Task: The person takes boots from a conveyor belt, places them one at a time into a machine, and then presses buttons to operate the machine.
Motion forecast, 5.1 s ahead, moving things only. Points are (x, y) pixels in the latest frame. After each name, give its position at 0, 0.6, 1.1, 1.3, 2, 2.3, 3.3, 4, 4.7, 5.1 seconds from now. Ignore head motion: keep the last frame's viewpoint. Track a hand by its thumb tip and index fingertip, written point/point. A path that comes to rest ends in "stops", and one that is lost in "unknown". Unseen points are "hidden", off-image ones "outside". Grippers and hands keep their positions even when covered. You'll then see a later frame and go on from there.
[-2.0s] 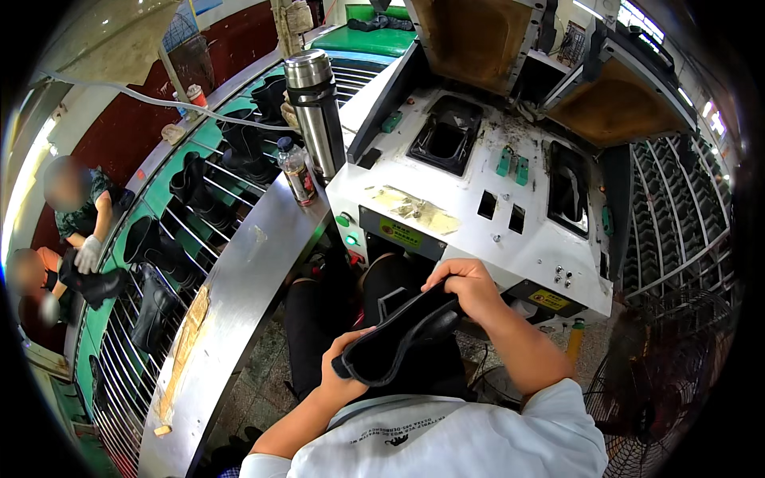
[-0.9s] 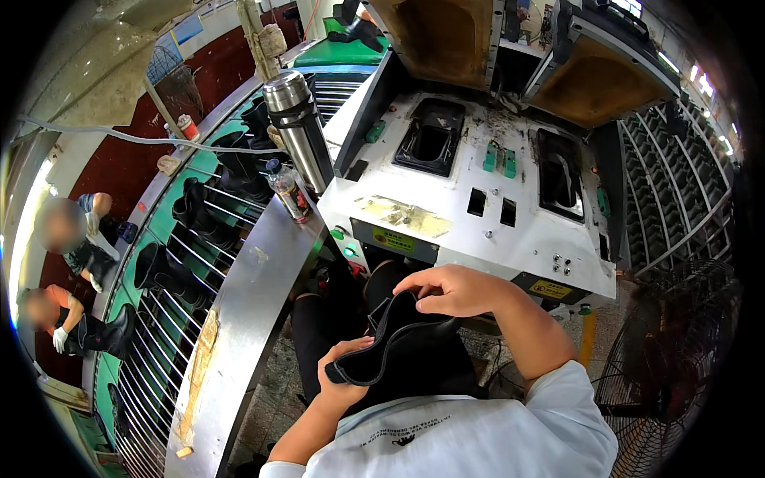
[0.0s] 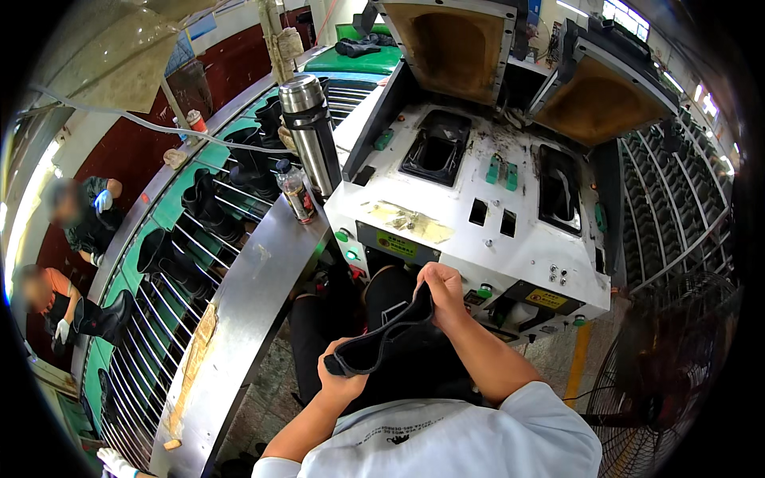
black boot: (388, 336) (375, 315) (366, 316) (338, 309) (323, 181) (531, 178) (583, 117) (572, 141) (566, 141) (560, 107)
left hand: (374, 357)/(360, 339) (362, 344)/(344, 324) (351, 336)/(330, 314) (294, 320)/(273, 310) (258, 179)/(273, 161) (439, 165)/(450, 160) (560, 211)/(583, 206) (552, 265)/(550, 269) (554, 263)/(551, 267) (524, 299)/(520, 305)
right hand: (424, 267)/(422, 290) (411, 287)/(406, 268) (384, 286)/(387, 293) (357, 273)/(361, 263) (405, 233)/(373, 207) (539, 204)/(564, 190) (589, 140)/(610, 114) (560, 176)/(587, 162) (567, 188)/(579, 173) (577, 250)/(582, 246)

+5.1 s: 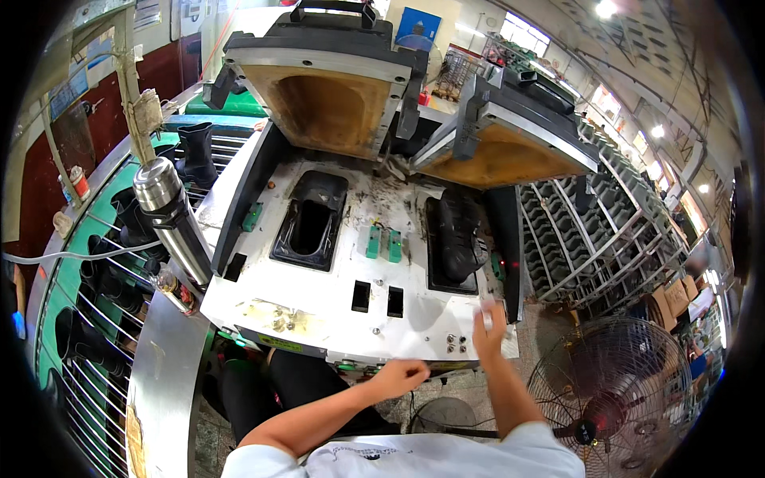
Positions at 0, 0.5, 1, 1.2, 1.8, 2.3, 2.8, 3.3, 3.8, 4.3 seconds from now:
left hand: (427, 374)/(424, 377) (383, 380)/(385, 379) (202, 376)/(207, 378) (180, 394)/(182, 396) (196, 396)/(193, 396) (152, 389)/(154, 389) unknown
right hand: (478, 313)/(483, 308) (496, 374)/(485, 382) (296, 273)/(302, 269) (326, 196)/(342, 187) (337, 205)/(343, 197) (172, 390)/(169, 382) (183, 409)/(186, 407) (186, 407)/(186, 404) (184, 407)/(184, 405) (173, 403)/(174, 400)

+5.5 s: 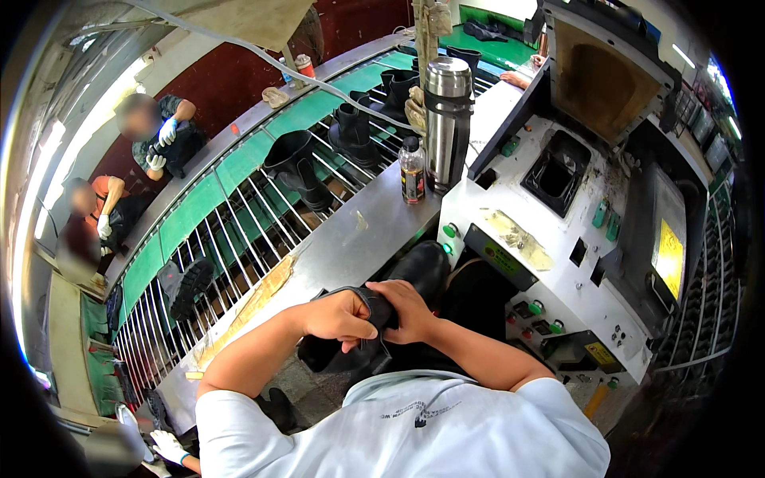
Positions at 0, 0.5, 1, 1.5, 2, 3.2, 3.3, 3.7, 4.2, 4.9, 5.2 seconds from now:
black boot: (377, 313) (429, 299) (398, 280) (362, 194) (468, 161) (583, 149) (586, 156) (575, 166) (576, 158) (563, 168) (559, 160)
left hand: (374, 333)/(346, 336) (413, 345)/(387, 292) (372, 289)/(360, 290) (282, 197)/(275, 185) (385, 135)/(401, 127) (551, 186)/(571, 178) (552, 189)/(572, 191) (393, 230)/(397, 235) (363, 255)/(361, 261) stops
right hand: (385, 328)/(371, 285) (430, 288)/(428, 268) (413, 277)/(415, 259) (422, 265)/(442, 241) (510, 194)/(503, 176) (587, 116)/(619, 111) (588, 121)/(618, 116) (571, 131)/(595, 132) (583, 116)/(610, 113) (556, 147)/(586, 144) (544, 156)/(568, 148)

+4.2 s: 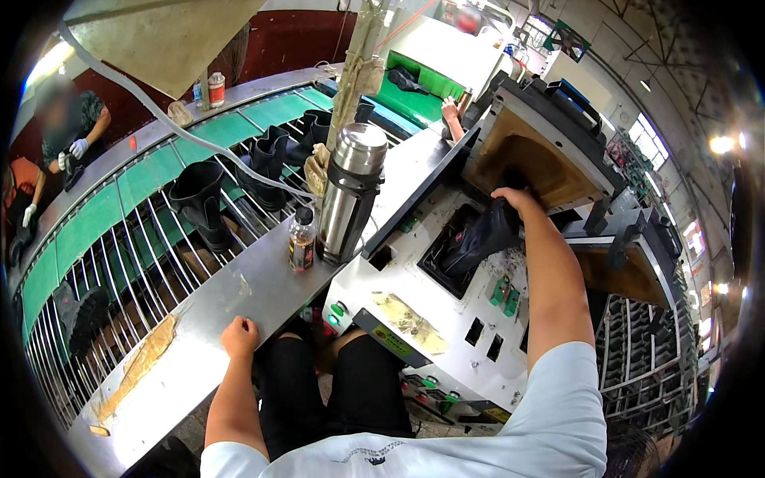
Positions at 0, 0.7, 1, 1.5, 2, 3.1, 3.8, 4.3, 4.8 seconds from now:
black boot: (554, 317) (554, 317) (554, 317) (554, 317) (554, 317) (579, 313) (533, 381) (162, 335) (151, 248)
black boot: (483, 235) (467, 244) (465, 241) (464, 244) (475, 241) hidden hidden hidden hidden
left hand: (250, 320)/(247, 326) (251, 322)/(248, 328) (251, 321)/(248, 327) (252, 320)/(248, 326) (268, 318)/(257, 311) (303, 351)/(305, 355) (420, 435)/(435, 397) (162, 363)/(166, 335) (159, 272)/(140, 264)
right hand: (499, 197)/(527, 192) (462, 224)/(495, 221) (450, 236)/(476, 227) (451, 242)/(473, 228) (517, 365)/(531, 353) (580, 320)/(611, 312) (540, 446)/(566, 397) (321, 410)/(319, 393) (356, 408)/(356, 404)

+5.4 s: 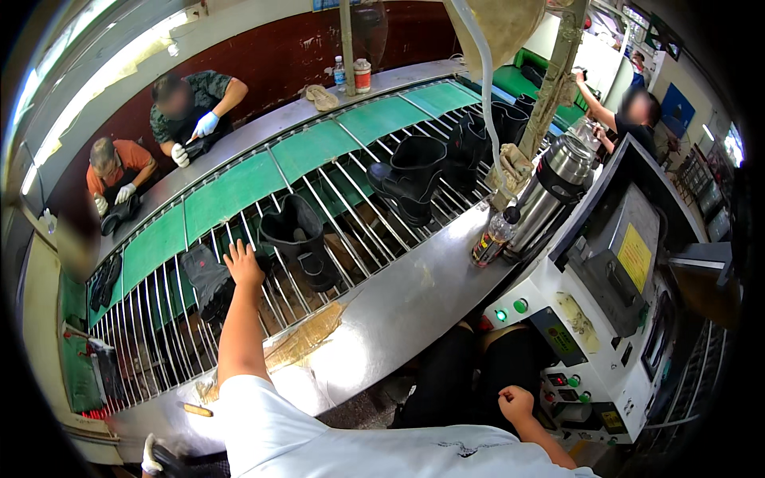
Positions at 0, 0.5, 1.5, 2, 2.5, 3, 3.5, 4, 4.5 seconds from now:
black boot: (213, 281) (227, 275) (603, 423) (549, 403) (565, 419) (576, 432) (577, 430) (582, 421) (563, 428)
left hand: (256, 271)/(248, 246) (263, 292)/(251, 270) (526, 455)/(500, 413) (537, 416)/(534, 397) (522, 427)/(526, 398) (516, 438)/(521, 406) (522, 434)/(528, 412) (526, 421)/(529, 407) (510, 435)/(515, 422)
right hand: (502, 397)/(503, 395) (494, 399)/(493, 395) (550, 423)/(566, 395) (473, 439)/(459, 426) (592, 424)/(599, 413) (584, 410)/(586, 390) (586, 397)/(579, 394) (591, 405)/(581, 385) (554, 404)/(555, 396)

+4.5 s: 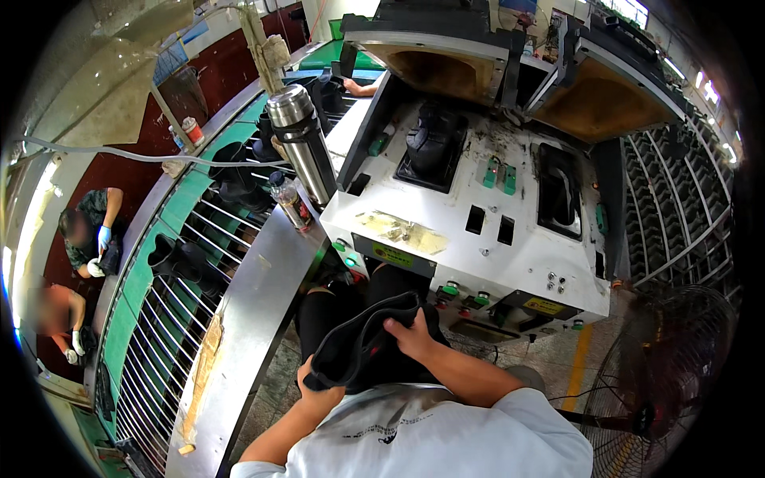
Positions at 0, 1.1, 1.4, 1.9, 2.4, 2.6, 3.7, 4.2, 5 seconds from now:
black boot: (365, 344) (248, 213) (412, 175) (584, 166) (591, 155) (592, 156) (562, 170) (566, 172) (567, 179)
left hand: (347, 366)/(340, 351) (174, 232)/(176, 216) (336, 165)/(341, 153) (533, 206)/(541, 204) (561, 205)/(578, 204) (564, 219)/(586, 228) (540, 265)/(537, 265) (537, 265)/(536, 264) (477, 312)/(477, 313)
right hand: (384, 321)/(380, 312) (345, 270)/(337, 244) (475, 215)/(466, 186) (599, 147)/(620, 129) (590, 130)/(613, 96) (589, 139)/(612, 108) (552, 185)/(571, 166) (558, 187)/(570, 174) (571, 328)/(569, 336)

